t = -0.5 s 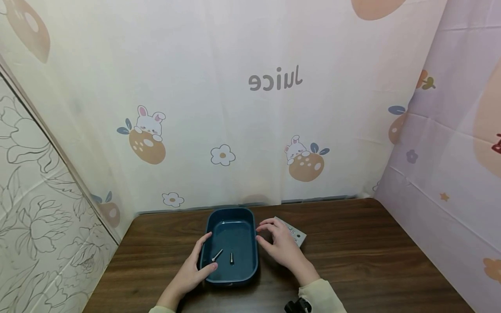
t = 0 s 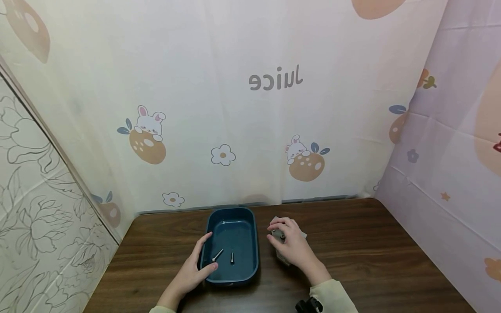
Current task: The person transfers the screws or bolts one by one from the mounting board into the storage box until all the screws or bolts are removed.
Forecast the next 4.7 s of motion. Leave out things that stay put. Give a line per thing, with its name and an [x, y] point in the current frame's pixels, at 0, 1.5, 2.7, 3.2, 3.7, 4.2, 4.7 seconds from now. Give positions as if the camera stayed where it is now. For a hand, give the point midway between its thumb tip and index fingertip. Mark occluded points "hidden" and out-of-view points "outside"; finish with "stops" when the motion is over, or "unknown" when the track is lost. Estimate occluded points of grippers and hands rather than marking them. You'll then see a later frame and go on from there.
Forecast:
right hand: [275, 236] [290, 237] stops

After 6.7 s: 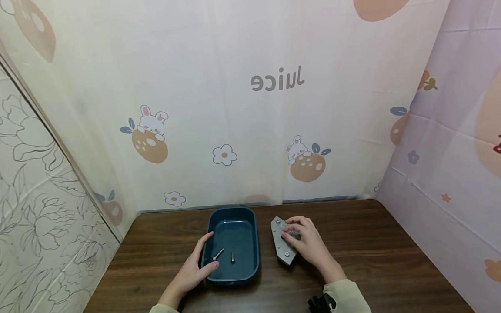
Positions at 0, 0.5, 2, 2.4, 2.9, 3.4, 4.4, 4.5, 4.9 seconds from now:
short metal bolt: [283, 232] [284, 233] [279, 229] [270, 228] [258, 228] [252, 231] [243, 234] [243, 234] [241, 238]
right hand: [291, 235] [291, 235] [287, 233] [278, 231] [265, 232] [260, 234] [251, 239] [251, 239] [248, 242]

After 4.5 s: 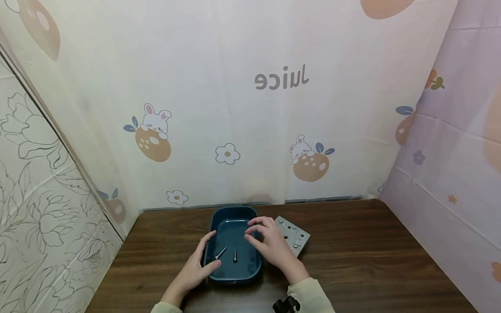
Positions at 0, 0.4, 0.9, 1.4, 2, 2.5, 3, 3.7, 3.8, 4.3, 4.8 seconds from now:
short metal bolt: [246, 234] [244, 238] [242, 240] [240, 242] [240, 243] [240, 254] stops
right hand: [253, 239] [251, 242] [249, 244] [248, 245] [247, 247] [246, 248] [247, 245] [250, 243] [250, 243] [254, 240] [260, 235]

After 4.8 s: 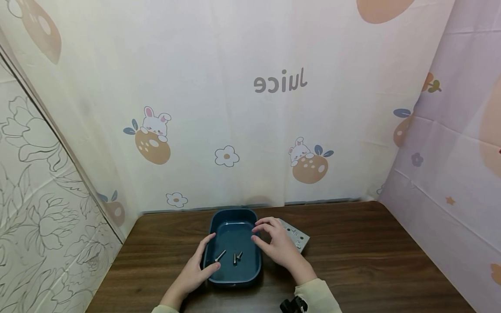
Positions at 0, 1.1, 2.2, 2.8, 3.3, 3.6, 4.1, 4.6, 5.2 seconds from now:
right hand: [260, 237] [280, 222] [285, 222] stops

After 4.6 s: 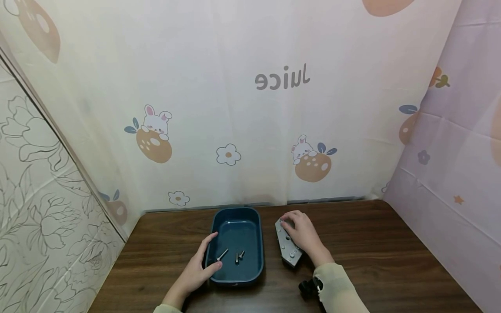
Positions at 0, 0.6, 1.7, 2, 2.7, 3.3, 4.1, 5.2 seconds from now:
long metal bolt: [283, 221] [282, 221] [282, 220] [283, 219] [283, 218] [283, 219] [279, 219] [265, 224]
right hand: [289, 223] [289, 224] [289, 222] [290, 221] [290, 220] [290, 219] [286, 217] [273, 222]

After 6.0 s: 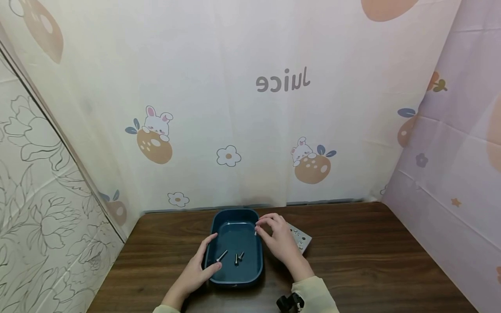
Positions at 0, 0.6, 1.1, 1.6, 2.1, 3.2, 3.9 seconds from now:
long metal bolt: [256, 230] [252, 233] [249, 236] [246, 241] [244, 246] [244, 250] [245, 263]
right hand: [264, 229] [259, 232] [256, 234] [253, 239] [250, 243] stops

